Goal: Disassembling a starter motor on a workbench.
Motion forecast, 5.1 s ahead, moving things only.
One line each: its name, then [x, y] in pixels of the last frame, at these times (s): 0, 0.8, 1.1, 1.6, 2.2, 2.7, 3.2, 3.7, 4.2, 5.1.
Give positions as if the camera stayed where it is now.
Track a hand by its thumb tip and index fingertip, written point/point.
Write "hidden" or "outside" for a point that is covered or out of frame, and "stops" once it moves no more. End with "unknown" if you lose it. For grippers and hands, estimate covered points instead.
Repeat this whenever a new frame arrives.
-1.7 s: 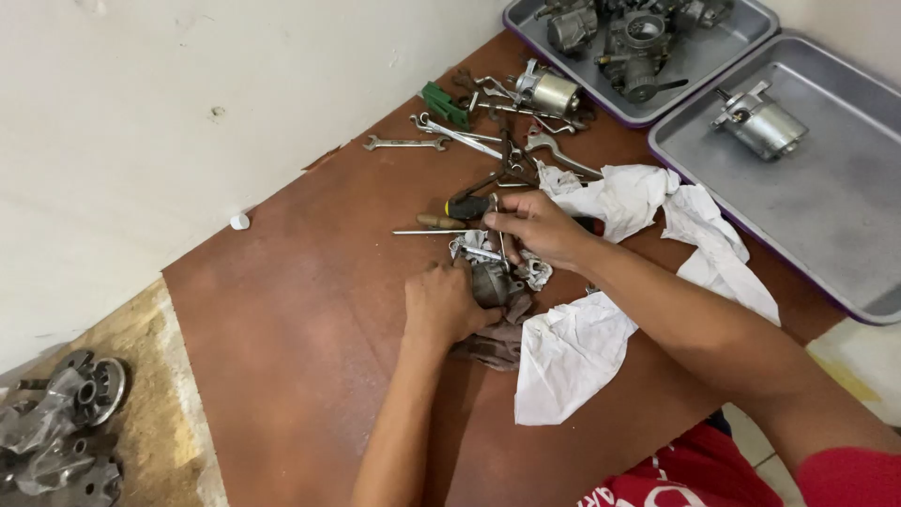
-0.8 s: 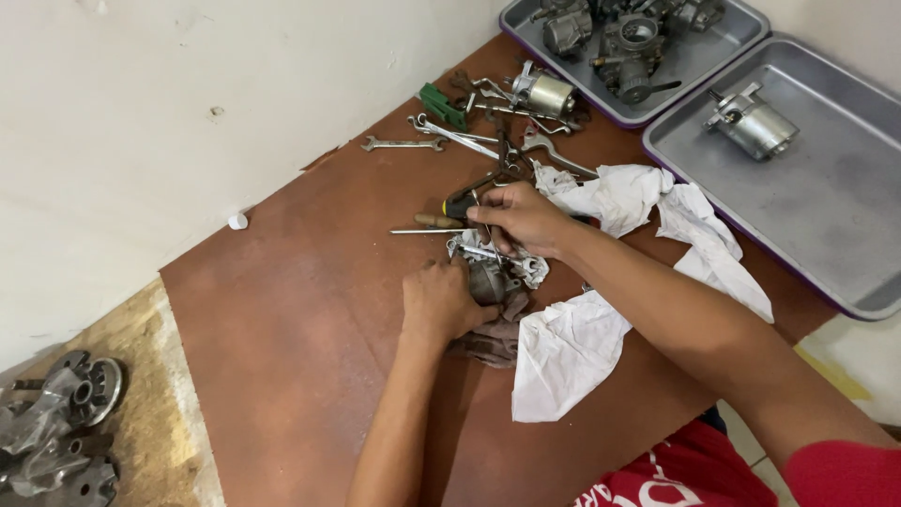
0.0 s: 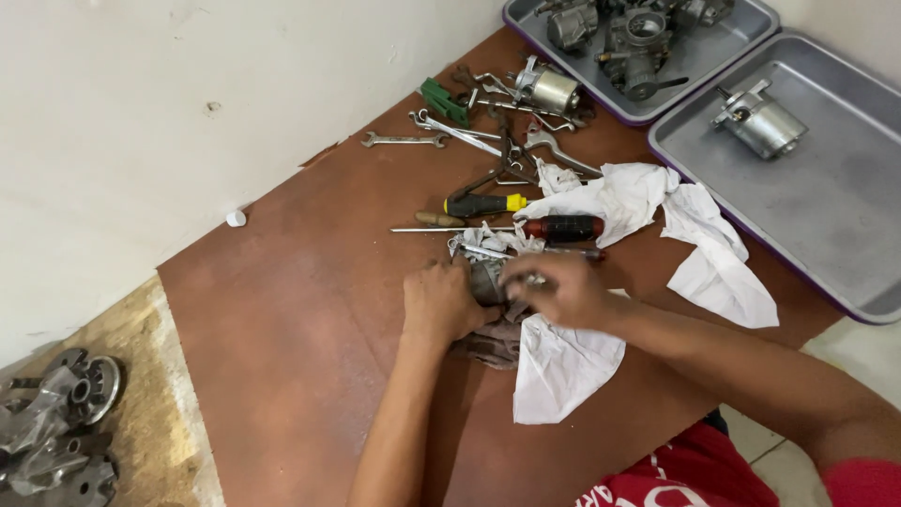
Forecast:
small steel wrench: [527, 280] [503, 227] [504, 230] [533, 265] [528, 254] hidden hidden hidden hidden hidden
right hand: [509, 291]/[502, 277] [495, 214]/[498, 220] [492, 215]/[493, 220] [506, 266]/[501, 259] [513, 267]/[523, 265] [512, 275]/[508, 268] [513, 264]/[511, 265] stops

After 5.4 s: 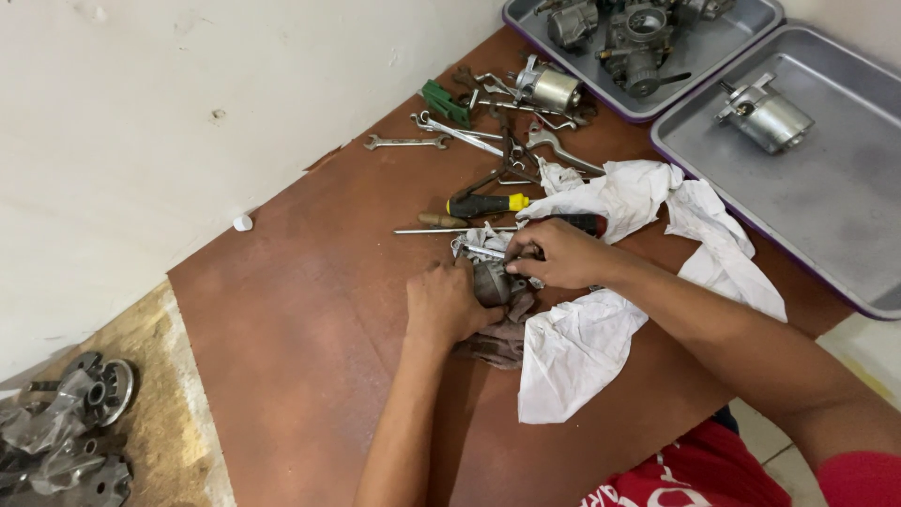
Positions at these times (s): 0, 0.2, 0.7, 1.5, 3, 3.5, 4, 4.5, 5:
dark grey starter motor: [490, 284] [489, 284] [489, 285] [489, 285] [440, 261] [426, 264] stops
shiny combination wrench: [486, 252] [486, 252] [486, 252] [486, 252] [486, 252] [503, 238] [504, 251] [486, 246] [482, 247]
crumpled dirty tissue scrap: [484, 241] [484, 241] [484, 241] [484, 241] [484, 241] [518, 221] [516, 226] [501, 215] [486, 220]
left hand: [505, 314]/[461, 283] [503, 314]/[460, 282] [504, 314]/[461, 282] [506, 314]/[460, 283] [459, 290]/[444, 265] [444, 278]/[434, 269] stops
right hand: [513, 267]/[510, 264] [514, 266]/[509, 262] [514, 274]/[508, 263] [514, 266]/[508, 261] [545, 249]/[544, 239] [550, 213]/[548, 201] [545, 214]/[545, 203] [523, 204]/[523, 194] [509, 212]/[509, 203]

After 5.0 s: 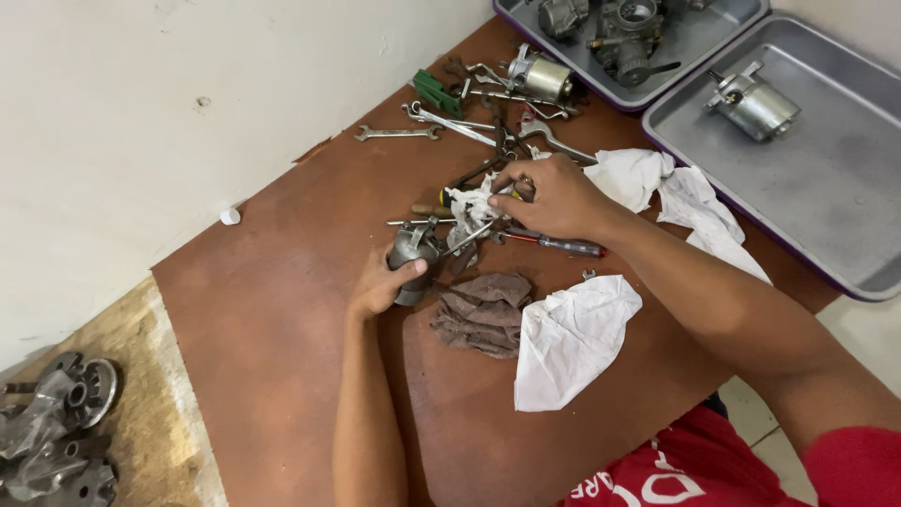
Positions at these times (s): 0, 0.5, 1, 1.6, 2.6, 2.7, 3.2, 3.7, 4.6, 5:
dark grey starter motor: [414, 256] [413, 258] [418, 259] [451, 269] [484, 283] stops
crumpled dirty tissue scrap: [476, 208] [480, 225] [467, 229] hidden [484, 226] stops
left hand: [432, 267]/[423, 262] [431, 269]/[423, 262] [436, 279]/[426, 265] [470, 301]/[443, 275] [491, 319]/[455, 277] stops
right hand: [499, 201]/[498, 193] [517, 218]/[522, 217] [474, 224]/[479, 221] [453, 242]/[461, 239] [511, 267]/[527, 273] [509, 270]/[534, 270] [513, 272]/[534, 266] [513, 274]/[537, 264] [512, 255]/[532, 270] [515, 256]/[528, 267]

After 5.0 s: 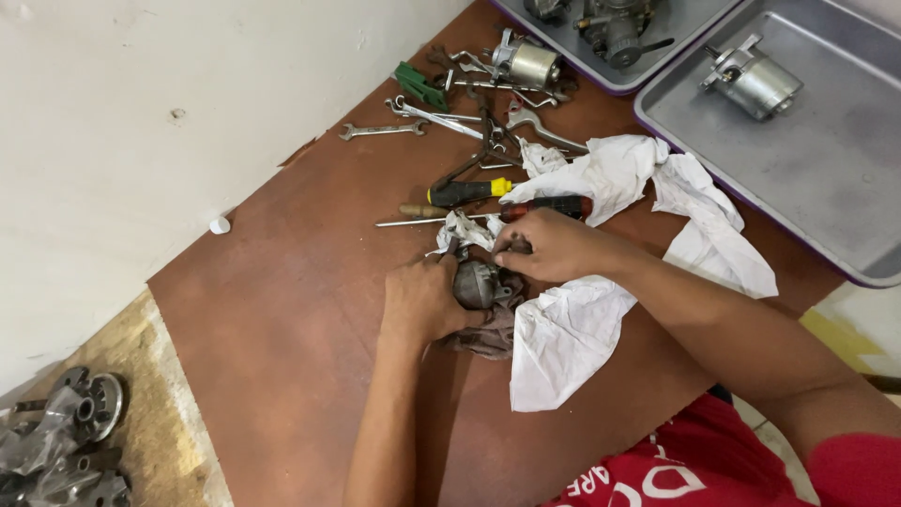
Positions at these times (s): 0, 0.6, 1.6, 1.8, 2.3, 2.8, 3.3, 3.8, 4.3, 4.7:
right hand: [502, 259]/[516, 268] [510, 274]/[520, 275] [519, 255]/[504, 261] [522, 261]/[507, 270] [519, 261]/[510, 271] [503, 266]/[512, 275] [515, 264]/[509, 279] [507, 265]/[512, 268] [505, 272]/[513, 271] [502, 250]/[517, 261]

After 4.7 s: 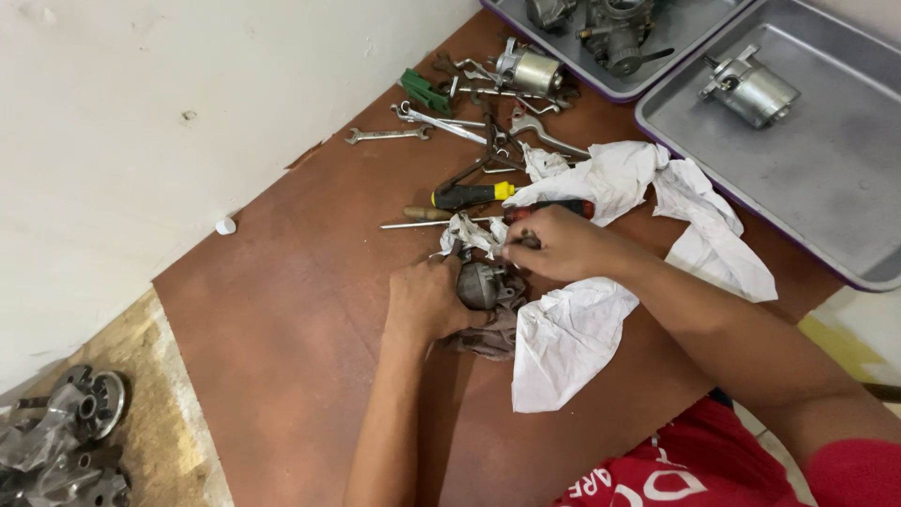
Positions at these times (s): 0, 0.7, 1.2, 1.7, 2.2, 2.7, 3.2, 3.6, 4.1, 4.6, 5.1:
dark grey starter motor: [480, 284] [479, 285] [480, 286] [481, 287] [480, 286] [478, 283] [422, 267] [415, 264] stops
long thin bolt: hidden [503, 271] [512, 270] [525, 269] [523, 309] [486, 332] stops
left hand: [487, 321]/[451, 282] [486, 322]/[451, 281] [484, 322]/[452, 282] [483, 324]/[454, 281] [484, 323]/[451, 281] [484, 325]/[449, 282] [443, 291]/[427, 272] [437, 281]/[424, 270] stops
right hand: [506, 254]/[521, 266] [507, 276]/[525, 281] [529, 270]/[548, 271] [558, 268]/[569, 273] [561, 306]/[567, 303] [526, 341]/[528, 311] [548, 294]/[526, 277] [530, 296]/[523, 287] [565, 237]/[562, 228] [520, 236]/[517, 222] [480, 245]/[477, 221]

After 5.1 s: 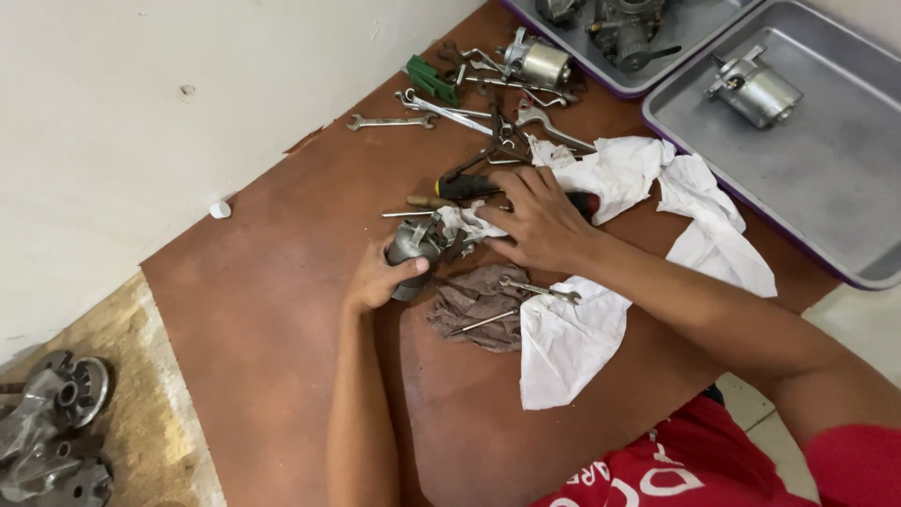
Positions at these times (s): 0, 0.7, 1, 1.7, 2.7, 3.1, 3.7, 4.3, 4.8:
shiny combination wrench: hidden [470, 236] [484, 200] [501, 209] [470, 241] [461, 247] [453, 249] [455, 238] [450, 239]
crumpled dirty tissue scrap: [470, 223] [467, 223] [477, 225] [480, 178] stops
right hand: [483, 232]/[482, 207] [502, 246]/[498, 229] [506, 237]/[510, 219] [504, 206]/[497, 187] [486, 248]/[471, 249] [474, 248]/[460, 242] [469, 251]/[453, 245] [470, 235]/[462, 236] [466, 235]/[458, 235]

